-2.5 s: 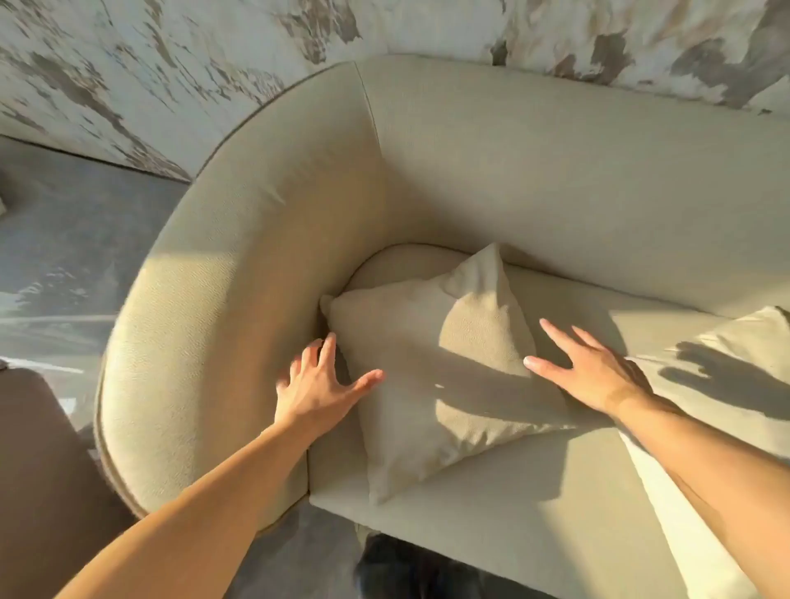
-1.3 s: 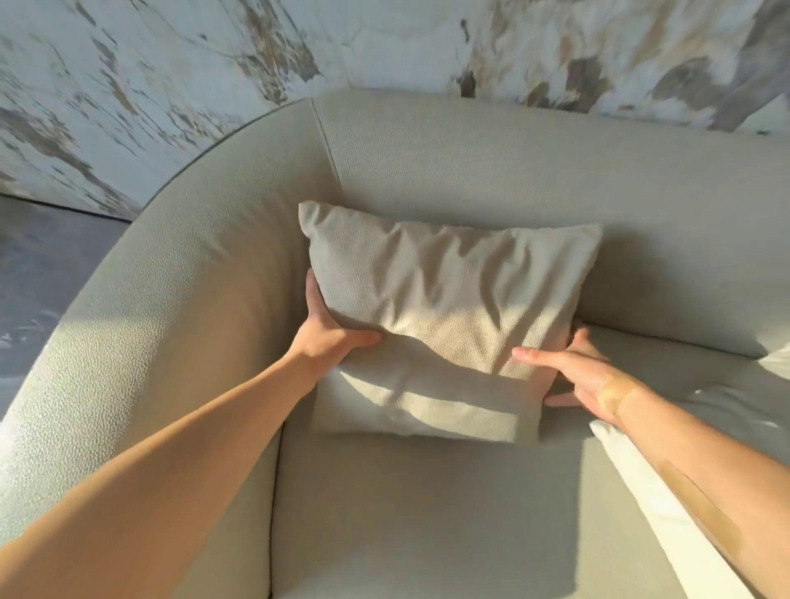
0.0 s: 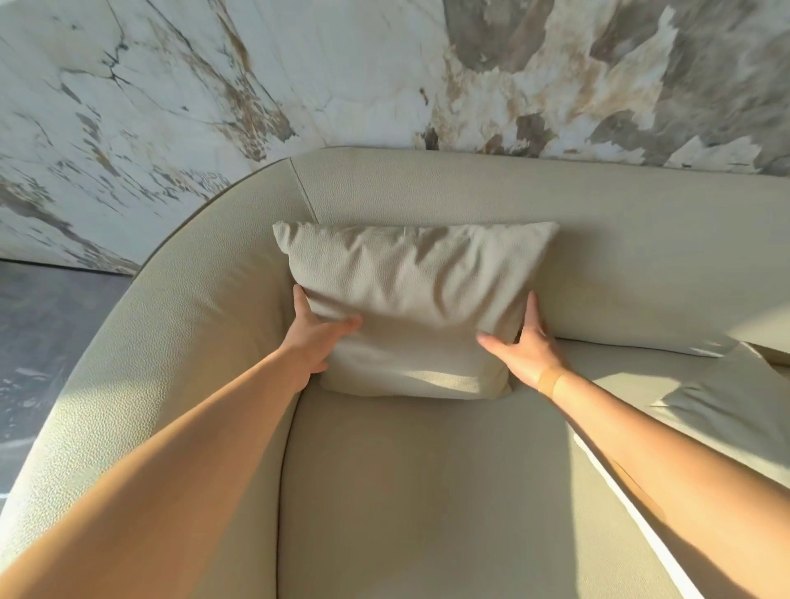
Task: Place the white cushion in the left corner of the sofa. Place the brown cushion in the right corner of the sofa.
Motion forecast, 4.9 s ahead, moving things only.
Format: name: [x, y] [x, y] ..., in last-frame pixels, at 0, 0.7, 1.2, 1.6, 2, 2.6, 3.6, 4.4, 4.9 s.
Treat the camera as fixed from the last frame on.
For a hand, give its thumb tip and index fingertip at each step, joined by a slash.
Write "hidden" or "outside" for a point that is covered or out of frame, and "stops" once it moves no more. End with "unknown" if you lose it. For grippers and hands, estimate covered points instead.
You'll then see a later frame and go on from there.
white cushion: [722, 438] [722, 438] [722, 438] outside outside outside [731, 331] stops
left hand: [362, 319]/[302, 281] [575, 394]/[489, 321] outside/[671, 451] [755, 530]/[637, 492] [751, 517]/[630, 471] [767, 384]/[679, 302] outside/[778, 302] unknown
right hand: [480, 334]/[535, 291] [722, 419]/[770, 347] outside outside outside outside outside unknown

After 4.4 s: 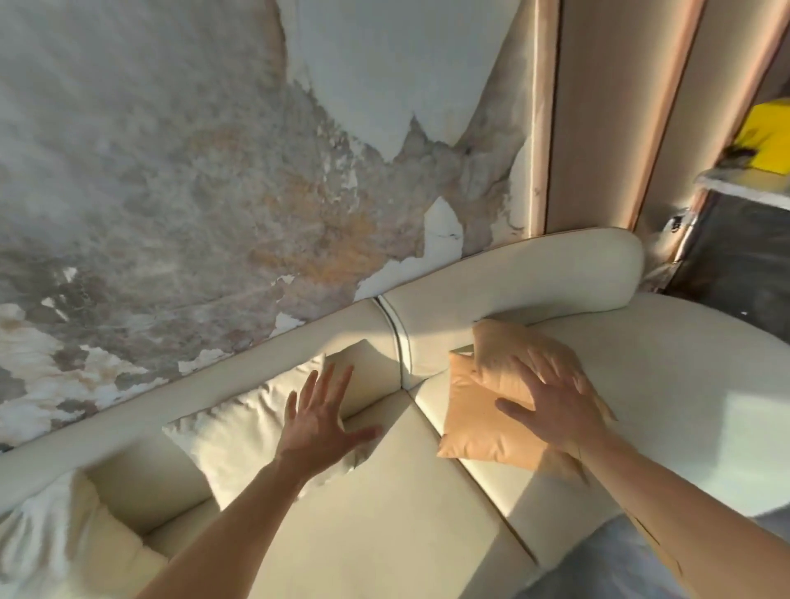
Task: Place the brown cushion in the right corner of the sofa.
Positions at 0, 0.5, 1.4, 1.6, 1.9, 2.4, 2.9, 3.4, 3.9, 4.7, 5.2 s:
brown cushion: [531, 364] [531, 364] [531, 364] [531, 364] [531, 364] [531, 364] [503, 412] [508, 417] [548, 374] [565, 305] [571, 301]
left hand: [387, 424]/[350, 357] [550, 365]/[499, 314] [527, 298]/[490, 278] [533, 296]/[490, 281] [560, 302]/[512, 292] [569, 327]/[522, 323] [513, 332]/[480, 337] [508, 331]/[481, 340] [564, 317]/[532, 323] [588, 309]/[557, 300] [586, 311]/[555, 297]
right hand: [507, 395]/[521, 349] [741, 383]/[745, 343] [643, 311]/[649, 292] [635, 303]/[637, 287] [645, 300]/[636, 287] [629, 316]/[617, 307] [566, 347]/[575, 350] [562, 346]/[569, 359] [607, 310]/[608, 318] [619, 282]/[620, 275] [616, 287]/[622, 272]

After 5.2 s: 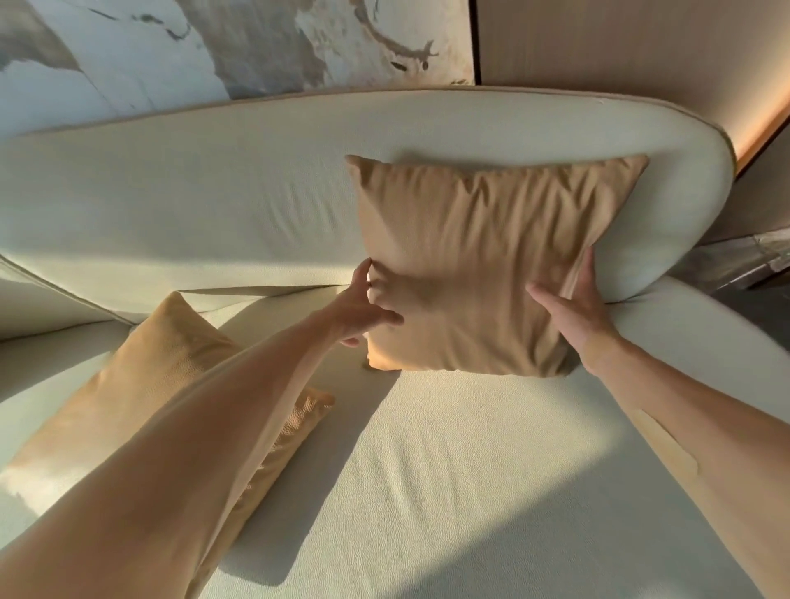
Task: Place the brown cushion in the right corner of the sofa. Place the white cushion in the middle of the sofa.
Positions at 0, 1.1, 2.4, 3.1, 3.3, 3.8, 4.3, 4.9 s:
brown cushion: [479, 263] [398, 305] [398, 305] [398, 305] [398, 305] hidden hidden hidden
brown cushion: [142, 401] [142, 401] [114, 309] [166, 309] [166, 309] [166, 309] [166, 309] hidden
left hand: [402, 320]/[368, 258] [48, 479]/outside outside outside outside unknown
right hand: [523, 284]/[580, 246] [168, 381]/[218, 334] [116, 302]/[183, 289] outside/[41, 265] outside unknown

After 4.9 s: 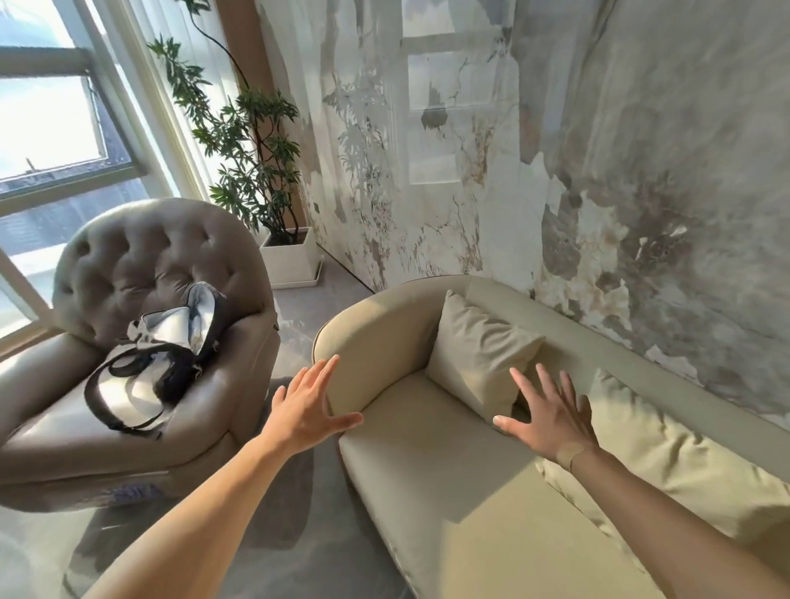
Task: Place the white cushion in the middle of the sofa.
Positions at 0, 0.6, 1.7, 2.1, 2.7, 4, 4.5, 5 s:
left hand: [363, 414]/[335, 351] [407, 324]/[391, 288] [432, 339]/[434, 320] [445, 344]/[448, 328] [449, 346]/[451, 328] [448, 341]/[443, 325] [459, 340]/[457, 312] [512, 385]/[515, 346]
right hand: [495, 414]/[515, 366] [523, 350]/[551, 324] [474, 373]/[520, 374] [474, 367]/[511, 379] [477, 366]/[514, 375] [485, 374]/[525, 376] [498, 370]/[534, 365] [578, 442]/[629, 432]

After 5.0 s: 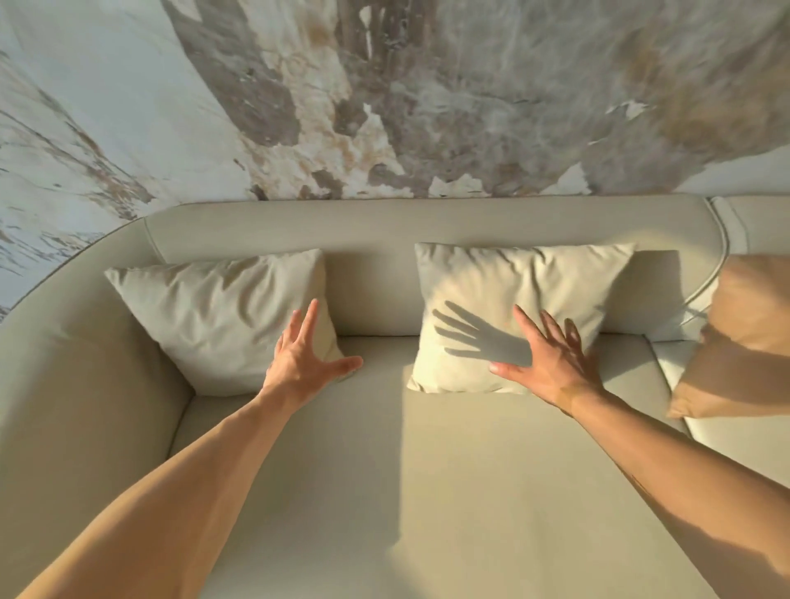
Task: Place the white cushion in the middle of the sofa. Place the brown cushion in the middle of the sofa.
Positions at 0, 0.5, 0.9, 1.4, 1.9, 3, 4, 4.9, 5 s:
white cushion: [512, 315] [512, 315] [512, 315] [515, 311] [520, 304] [534, 307] [523, 315] stops
left hand: [358, 361]/[313, 298] [413, 364]/[368, 300] [432, 365]/[388, 306] [470, 333]/[419, 283] [481, 319]/[437, 286] [488, 317]/[436, 282] [546, 360]/[474, 278] [700, 436]/[593, 267] [728, 451]/[617, 275]
right hand: [488, 365]/[518, 305] [555, 383]/[590, 328] [564, 375]/[601, 327] [575, 337]/[608, 303] [570, 330]/[591, 312] [589, 333]/[614, 319] [705, 387]/[716, 309] outside outside

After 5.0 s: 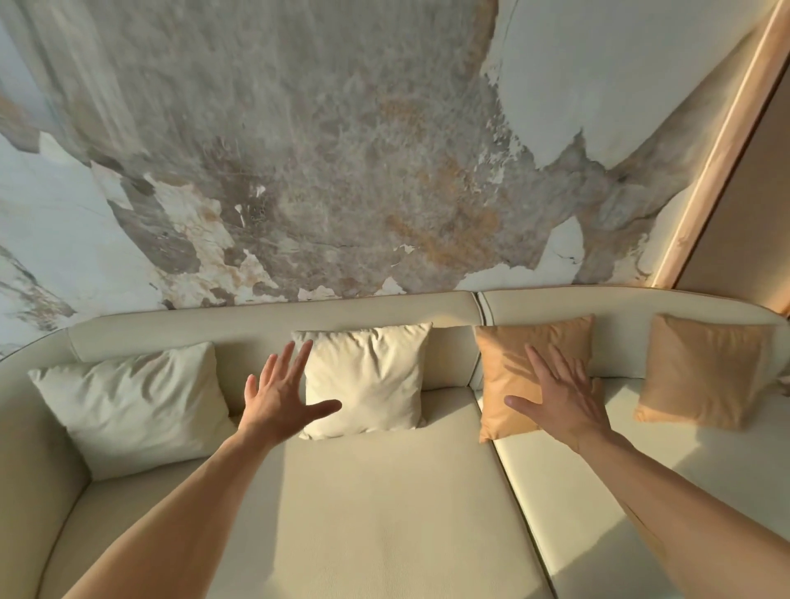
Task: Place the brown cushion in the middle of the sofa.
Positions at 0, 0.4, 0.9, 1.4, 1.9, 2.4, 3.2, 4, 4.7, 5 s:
left hand: [341, 401]/[306, 338] [413, 394]/[379, 329] [568, 406]/[525, 344] [583, 379]/[533, 331] [559, 356]/[513, 317] [586, 370]/[528, 342] [529, 385]/[492, 370] [532, 381]/[505, 359] [530, 375]/[498, 363] [528, 376]/[496, 366]
right hand: [507, 394]/[532, 345] [572, 390]/[597, 339] [729, 415]/[743, 366] [729, 411]/[740, 368] [692, 378]/[699, 344] [657, 359]/[653, 329] [572, 379]/[575, 361] [583, 376]/[588, 358] [578, 374]/[582, 358] [574, 375]/[580, 360]

